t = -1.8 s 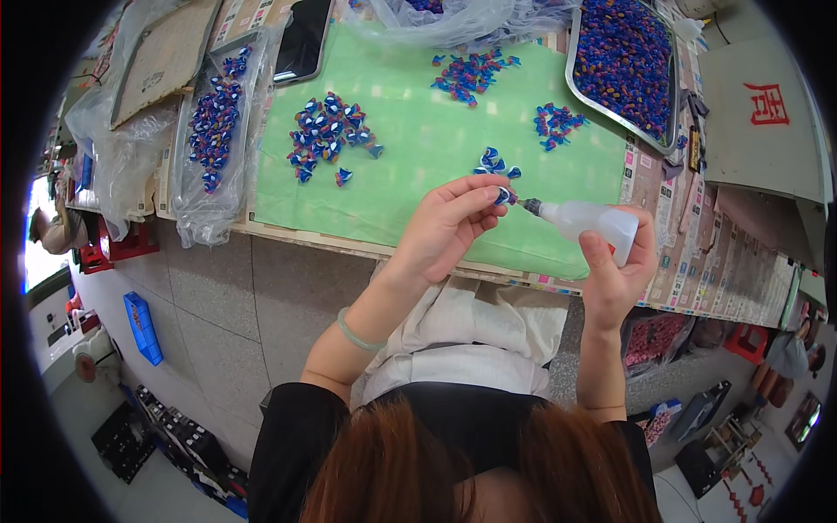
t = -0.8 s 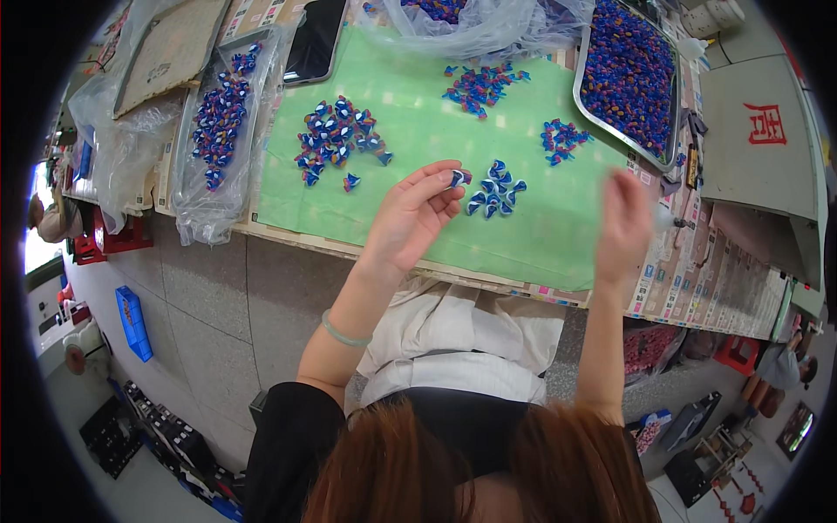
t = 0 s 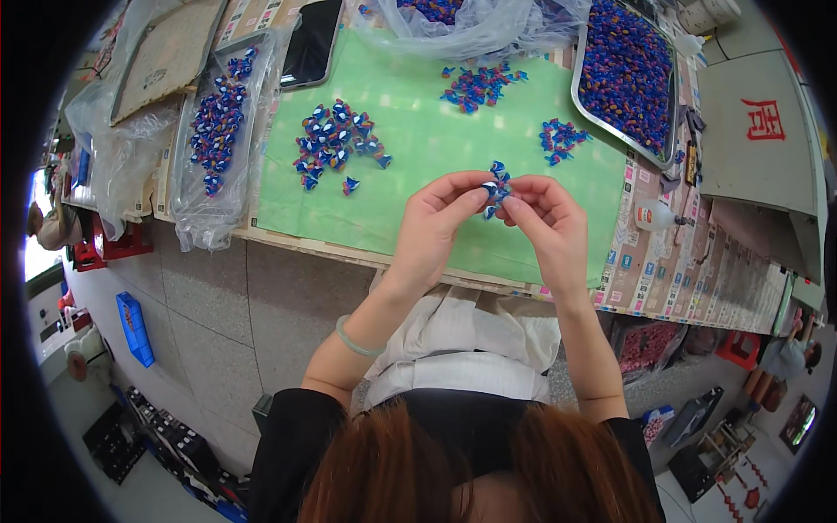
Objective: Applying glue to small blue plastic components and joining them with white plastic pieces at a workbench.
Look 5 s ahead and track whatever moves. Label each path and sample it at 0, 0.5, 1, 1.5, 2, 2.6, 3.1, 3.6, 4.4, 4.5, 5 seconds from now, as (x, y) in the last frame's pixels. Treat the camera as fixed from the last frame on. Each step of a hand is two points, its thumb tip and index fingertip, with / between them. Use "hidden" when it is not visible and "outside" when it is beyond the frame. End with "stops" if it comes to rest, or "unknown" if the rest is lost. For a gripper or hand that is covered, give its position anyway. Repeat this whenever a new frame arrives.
translucent glue bottle: (655, 216) (655, 216) (655, 216) (655, 216) (655, 216) (655, 216) (655, 216) (655, 216) (620, 240) (615, 248) (605, 259)
blue and white plastic piece: (490, 191) (511, 204) (518, 217) (509, 222) (510, 235) (524, 221) (526, 225) (409, 162) (402, 158) stops
left hand: (480, 192)/(489, 176) (493, 210)/(503, 195) (498, 222)/(513, 207) (495, 211)/(507, 200) (497, 212)/(503, 216) (508, 213)/(523, 202) (514, 234)/(520, 209) (414, 158)/(407, 143) (500, 193)/(512, 178) (500, 199)/(512, 183) (497, 201)/(510, 192)
right hand: (513, 200)/(509, 190) (520, 213)/(519, 208) (525, 226)/(524, 219) (523, 234)/(523, 219) (520, 240)/(518, 227) (537, 231)/(533, 218) (543, 221)/(534, 224) (642, 239)/(649, 229) (613, 257)/(622, 227) (608, 263)/(630, 233) (589, 269)/(619, 250)

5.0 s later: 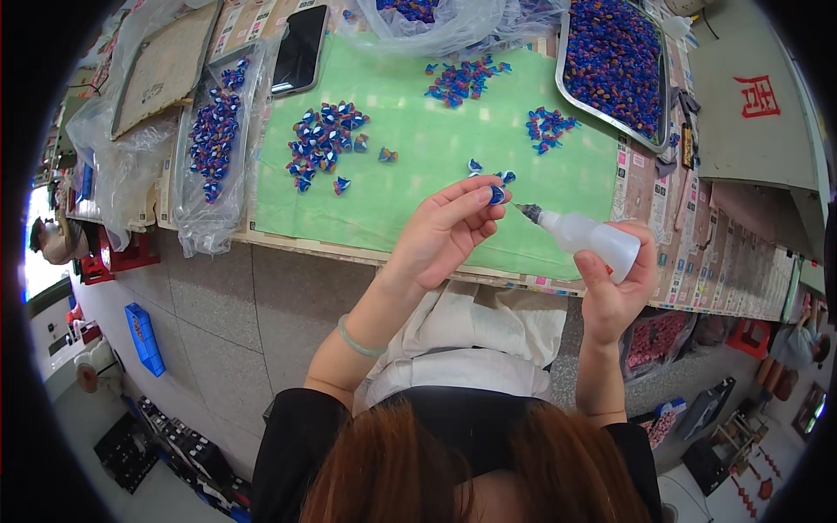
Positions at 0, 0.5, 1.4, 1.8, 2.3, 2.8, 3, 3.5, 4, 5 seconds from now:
translucent glue bottle: (591, 241) (590, 236) (651, 201) stops
blue and white plastic piece: (497, 195) (497, 196) (475, 180) (482, 189) (504, 196) (505, 194) (502, 197) (509, 197) (517, 208) (525, 223)
small blue and red plastic component: hidden hidden hidden (533, 173) (512, 196) hidden hidden hidden hidden hidden
left hand: (482, 190)/(496, 181) (482, 191)/(498, 180) (461, 177)/(473, 167) (470, 188)/(480, 177) (490, 194)/(497, 184) (505, 207)/(507, 184) (502, 207)/(505, 182) (509, 210)/(511, 185) (514, 221)/(519, 191) (513, 229)/(523, 209)
right hand: (577, 253)/(608, 232) (579, 246)/(607, 228) (584, 173)/(584, 163) (542, 172)/(540, 171) (520, 194)/(520, 194) (525, 197)/(522, 197) (522, 198)/(519, 200) (529, 200)/(528, 202) (535, 218)/(531, 205) (537, 234)/(535, 222)

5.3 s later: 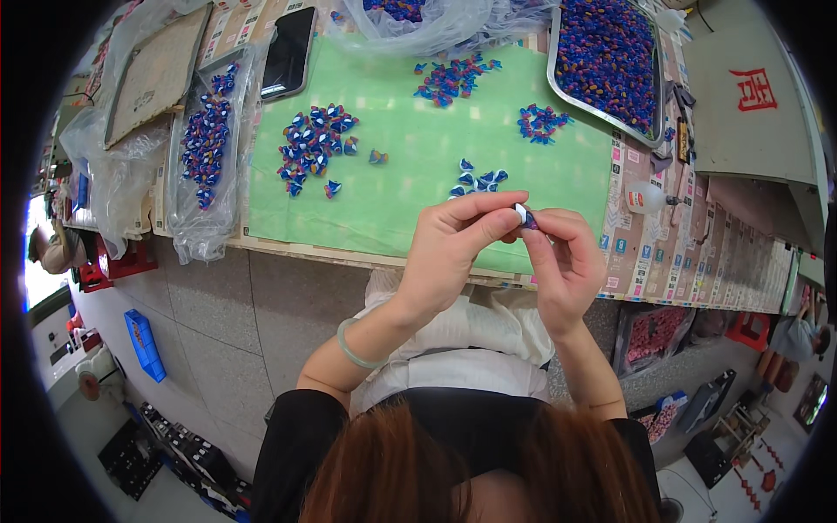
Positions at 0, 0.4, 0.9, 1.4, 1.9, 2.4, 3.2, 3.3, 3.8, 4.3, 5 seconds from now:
blue and white plastic piece: (523, 216) (526, 227) (523, 229) (523, 230) (524, 232) (522, 231) (526, 226) (526, 226) (521, 223) (523, 226) (492, 201)
left hand: (510, 215)/(521, 200) (511, 226)/(524, 212) (510, 222)/(520, 214) (511, 226)/(521, 218) (512, 229)/(520, 220) (512, 229)/(520, 219) (513, 237)/(520, 211) (512, 237)/(519, 210) (516, 241)/(523, 201) (513, 235)/(523, 209) (476, 198)/(488, 182)
right hand: (531, 231)/(535, 217) (529, 238)/(536, 229) (530, 239)/(536, 230) (530, 243)/(535, 234) (531, 243)/(535, 235) (528, 243)/(536, 235) (539, 240)/(539, 221) (539, 240)/(538, 221) (535, 241)/(541, 222) (543, 237)/(541, 222) (662, 208)/(684, 208)

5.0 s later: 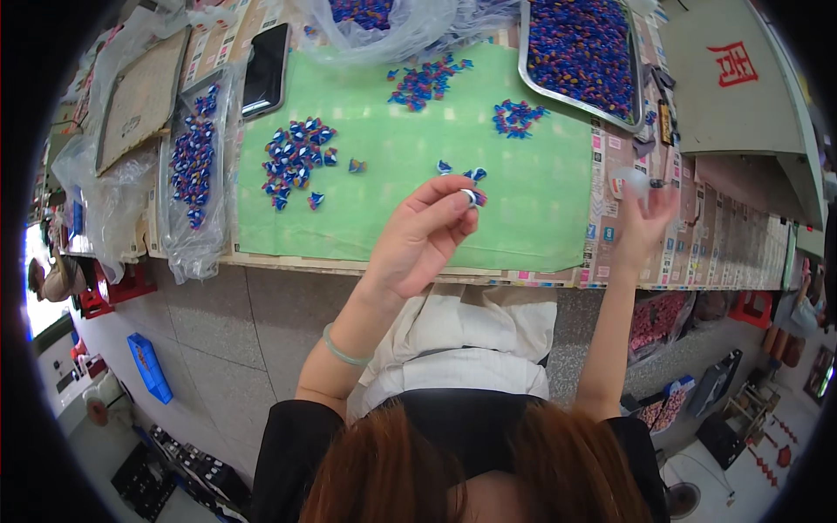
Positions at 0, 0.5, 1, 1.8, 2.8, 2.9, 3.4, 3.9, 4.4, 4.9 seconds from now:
translucent glue bottle: (630, 183) (588, 216) (558, 228) (581, 215) (630, 180) stops
blue and white plastic piece: (471, 199) (468, 192) (468, 203) (467, 201) (394, 176) (397, 173) (453, 183) (470, 194) (474, 200) (470, 205)
small blue and red plastic component: hidden hidden hidden hidden hidden (452, 107) (470, 184) (475, 192) hidden hidden
left hand: (455, 198)/(465, 181) (451, 192)/(465, 179) (454, 198)/(467, 187) (453, 197)/(467, 187) (383, 181)/(393, 167) (388, 179)/(398, 164) (443, 188)/(452, 172) (455, 203)/(464, 186) (457, 208)/(470, 192) (458, 202)/(469, 186)
right hand: (649, 194)/(672, 192) (582, 227)/(593, 195) (549, 238)/(575, 218) (581, 221)/(595, 208) (454, 93)/(465, 89) (458, 109)/(465, 106) (485, 191)/(478, 182) (487, 202)/(486, 197) (490, 207)/(490, 203) (491, 211)/(488, 198)

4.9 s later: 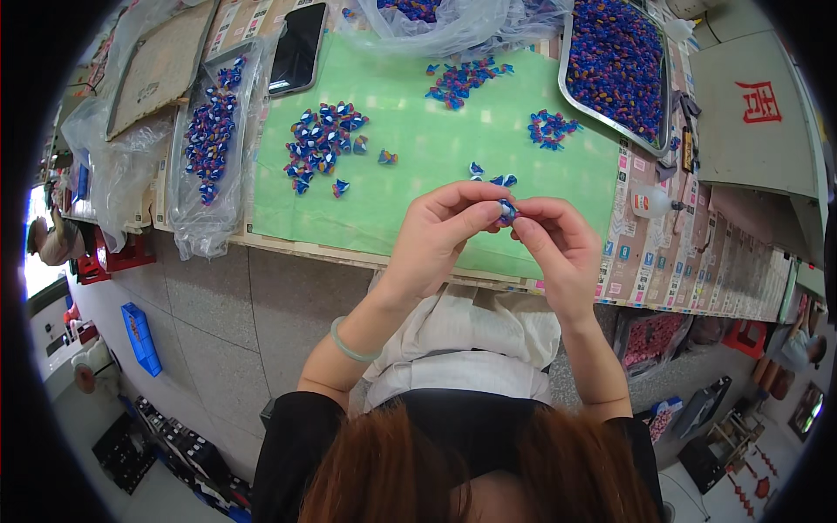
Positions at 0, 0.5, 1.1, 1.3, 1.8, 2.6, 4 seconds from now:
translucent glue bottle: (653, 203) (653, 203) (655, 202) (662, 210) (608, 237) (593, 249) (658, 211)
blue and white plastic piece: (506, 212) (498, 212) (425, 144) stops
blue and white plastic piece: hidden hidden hidden hidden (501, 195) (502, 202) (476, 189)
left hand: (493, 207)/(505, 192) (480, 203)/(488, 194) (473, 171)/(479, 163) (474, 182)/(483, 175) (489, 196)/(499, 180) (488, 198)/(502, 186) (460, 189)/(468, 175)
right hand: (524, 220)/(521, 207) (517, 227)/(519, 208) (643, 202)/(655, 196) (652, 206)/(660, 200) (601, 257)/(618, 224) (575, 262)/(607, 242) (586, 169)/(586, 162)

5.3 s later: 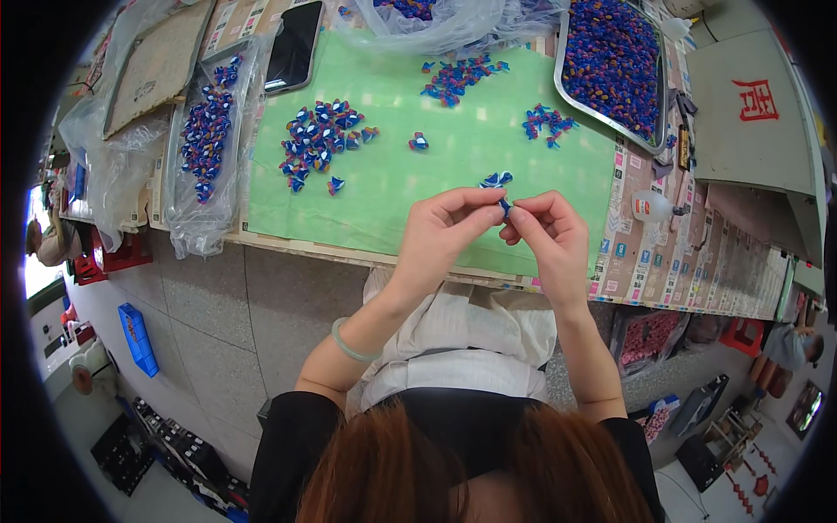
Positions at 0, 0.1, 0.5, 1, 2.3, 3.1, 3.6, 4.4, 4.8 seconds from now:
translucent glue bottle: (653, 208) (653, 208) (653, 208) (653, 208) (653, 208) (628, 212) (578, 236) (585, 232) (654, 199)
blue and white plastic piece: (504, 205) (502, 206) (503, 212) (511, 215) (517, 226) (493, 195) (489, 198) (488, 198) (458, 183)
small blue and red plastic component: (509, 211) (508, 208) hidden hidden (526, 229) hidden hidden hidden hidden
left hand: (495, 214)/(500, 195) (496, 218)/(501, 196) (498, 223)/(504, 200) (506, 228)/(513, 203) (509, 222)/(517, 215) (477, 193)/(488, 183) (474, 195)/(483, 187) (472, 194)/(480, 187) (440, 180)/(449, 171)
right hand: (516, 212)/(514, 209) (519, 209)/(517, 208) (522, 211)/(518, 215) (531, 221)/(525, 215) (533, 238)/(530, 229) (629, 221)/(633, 201) (568, 248)/(593, 227) (581, 239)/(596, 225) (651, 204)/(668, 200)

